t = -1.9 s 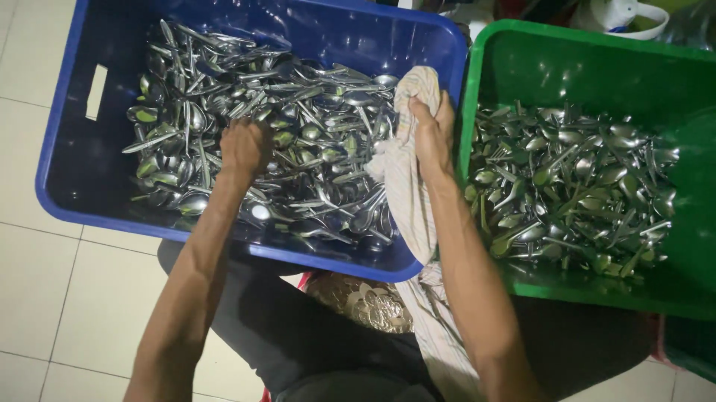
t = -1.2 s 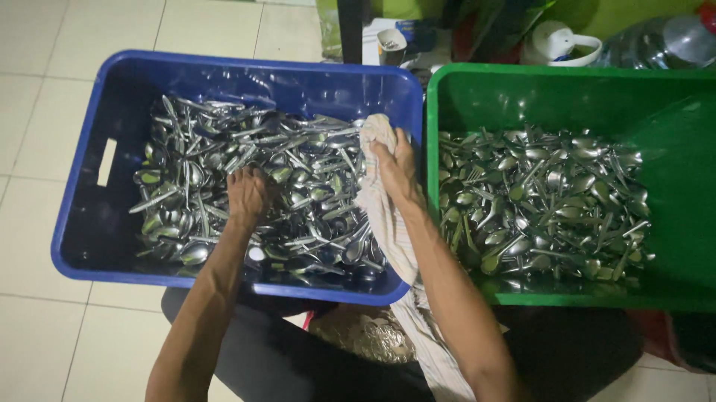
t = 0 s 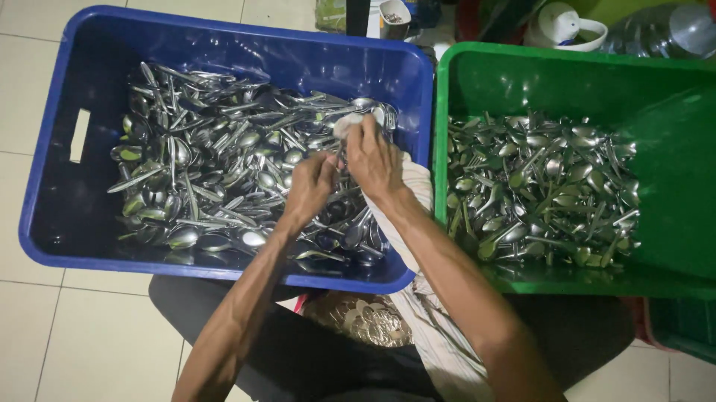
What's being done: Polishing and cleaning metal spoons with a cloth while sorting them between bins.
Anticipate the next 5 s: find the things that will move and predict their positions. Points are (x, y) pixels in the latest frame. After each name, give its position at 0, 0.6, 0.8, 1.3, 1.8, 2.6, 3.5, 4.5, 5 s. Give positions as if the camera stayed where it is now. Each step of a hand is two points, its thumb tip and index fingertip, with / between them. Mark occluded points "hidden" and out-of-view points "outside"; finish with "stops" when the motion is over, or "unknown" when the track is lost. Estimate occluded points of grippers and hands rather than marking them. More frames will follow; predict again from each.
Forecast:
white striped cloth: (409, 234) (400, 233) (403, 239) (397, 233) (395, 231) (413, 223) (399, 244) (398, 254) (394, 242)
metal spoon: (338, 151) (340, 144) (326, 142) (342, 147) (344, 149) (334, 146) (313, 156) (312, 122) (336, 124)
left hand: (333, 162)/(341, 172) (327, 159)/(340, 170) (320, 159)/(332, 164) (334, 163)/(337, 170) (343, 169)/(345, 154) (310, 116)/(338, 111) (287, 107)/(313, 126) (319, 131)/(330, 125) (332, 144)/(345, 156)
right hand: (352, 136)/(356, 136) (364, 123)/(367, 119) (371, 120)/(369, 112) (366, 125)/(358, 119) (352, 128)/(356, 122) (331, 160)/(327, 152) (331, 179)/(335, 189) (339, 161)/(332, 161) (354, 139)/(353, 125)

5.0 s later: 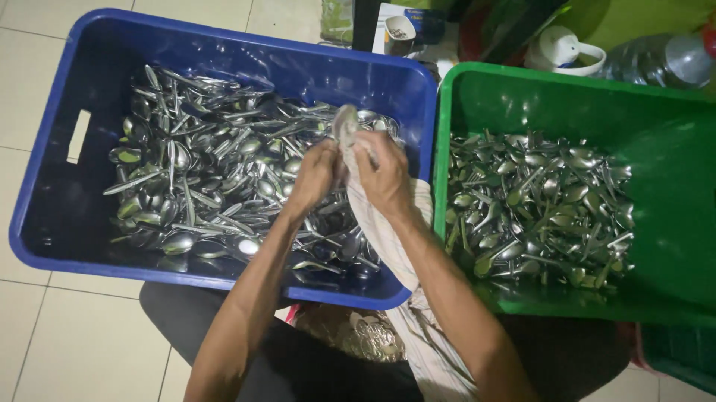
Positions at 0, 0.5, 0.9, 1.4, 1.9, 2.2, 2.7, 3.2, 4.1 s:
white striped cloth: (392, 251) (396, 239) (396, 234) (403, 248) (403, 249) (391, 243) (392, 252) (392, 254) (392, 246)
metal spoon: (339, 134) (345, 143) (362, 143) (334, 205) (325, 153) (325, 168) (303, 171) (301, 136) (359, 156)
left hand: (334, 153)/(347, 165) (342, 161)/(353, 165) (354, 162)/(361, 160) (334, 135)/(352, 130) (311, 131)/(330, 124) (305, 128)/(327, 133) (274, 125)/(289, 125) (310, 145)/(321, 147) (355, 171)/(356, 172)
right hand: (356, 149)/(355, 135) (395, 122)/(395, 114) (385, 125)/(383, 118) (338, 159)/(342, 164) (329, 166)/(321, 166) (350, 161)/(342, 152) (327, 197)/(326, 200) (352, 165)/(353, 156) (372, 133)/(371, 131)

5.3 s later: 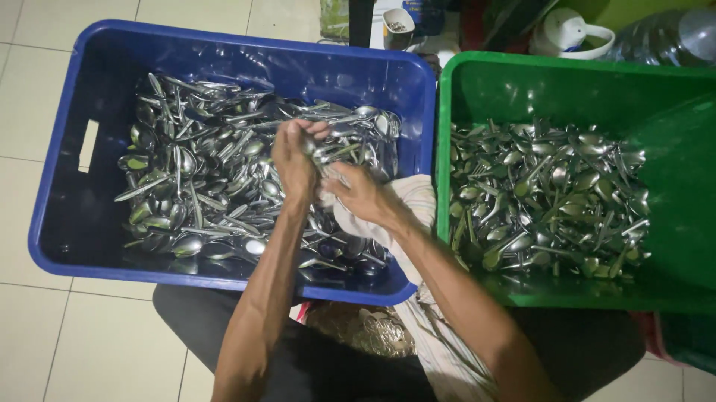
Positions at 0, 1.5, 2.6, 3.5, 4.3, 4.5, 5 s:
white striped cloth: (403, 251) outside outside (456, 326) (422, 285) (418, 286) (428, 297)
metal spoon: (314, 159) hidden hidden (330, 315) (342, 144) (344, 164) (324, 147)
left hand: (285, 123)/(305, 121) outside outside/(321, 395) (371, 231)/(383, 229) (339, 120)/(366, 134) (324, 116)/(346, 133) (322, 155)/(338, 160)
right hand: (333, 185)/(326, 178) outside/(652, 182) unknown

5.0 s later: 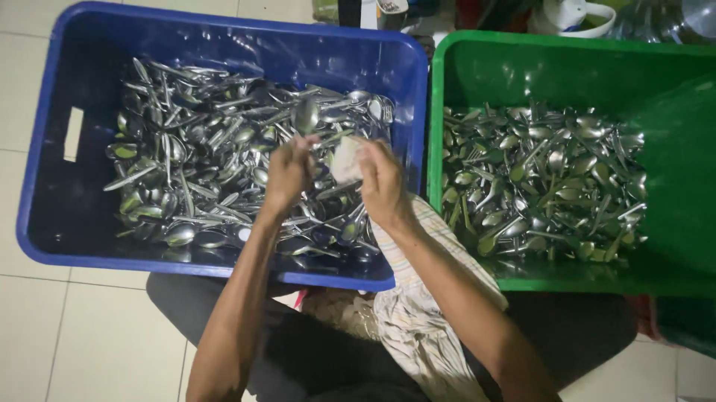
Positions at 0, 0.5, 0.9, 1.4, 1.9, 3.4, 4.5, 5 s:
white striped cloth: (412, 279) (418, 286) (418, 292) (405, 254) (404, 254) (405, 270) (409, 259) (410, 263)
metal spoon: (304, 128) (331, 182) hidden hidden hidden hidden hidden hidden
metal spoon: hidden hidden hidden hidden hidden (303, 136) (321, 119) (334, 150)
left hand: (302, 137)/(319, 142) (321, 195)/(328, 183) (400, 122)/(383, 64) (311, 158)/(306, 157) (300, 149)/(297, 137) (277, 106)/(297, 126) (309, 140)/(326, 150) (331, 156)/(341, 176)
right hand: (358, 155)/(346, 148) (342, 155)/(340, 151) (329, 145)/(327, 130) (362, 131)/(365, 130) (365, 134)/(366, 132) (337, 169)/(343, 177) (362, 129)/(365, 109) (348, 121)/(348, 124)

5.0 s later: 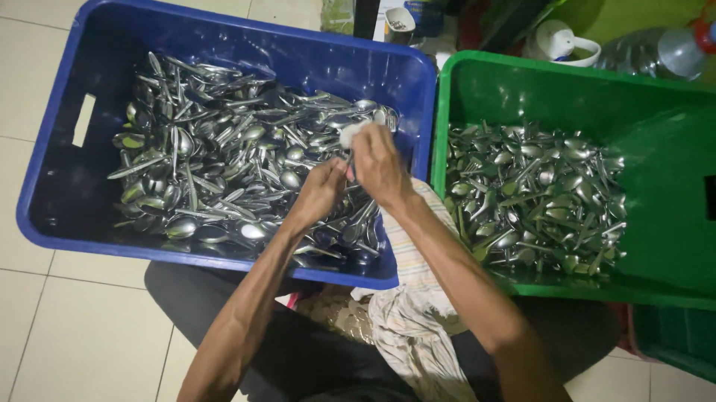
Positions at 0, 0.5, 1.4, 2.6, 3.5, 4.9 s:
metal spoon: (348, 160) (344, 158) (358, 153) (330, 156) (321, 157) (353, 154)
left hand: (344, 165)/(352, 184) (339, 165)/(347, 173) (347, 167)/(347, 163) (321, 118)/(332, 112) (302, 121)/(317, 120) (349, 175)/(360, 161)
right hand: (361, 135)/(361, 138) (359, 138)/(357, 138) (371, 139)/(378, 134) (338, 171)/(327, 161) (335, 185)/(332, 184) (367, 134)/(368, 124)

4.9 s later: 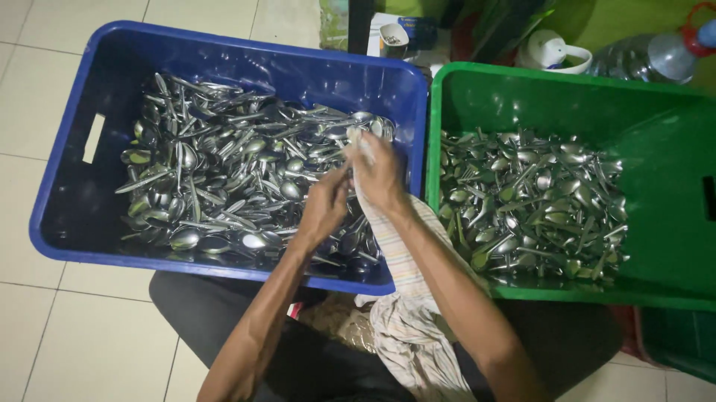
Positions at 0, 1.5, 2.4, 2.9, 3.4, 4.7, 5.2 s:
white striped cloth: (407, 277) (408, 284) (404, 282) (406, 290) (404, 281) (400, 237) (410, 285)
metal spoon: (348, 165) (354, 214) (307, 157) (335, 155) (303, 155) hidden hidden
left hand: (345, 186)/(355, 172) (325, 143)/(343, 158) (291, 140)/(291, 145) (329, 173)/(341, 184) (313, 169)/(329, 183) (322, 152)/(319, 152) (376, 241)/(394, 226)
right hand: (361, 146)/(362, 136) (351, 159)/(347, 152) (330, 189)/(328, 187) (349, 159)/(344, 144) (345, 188)/(347, 176) (381, 153)/(377, 142) (428, 270)/(444, 288)

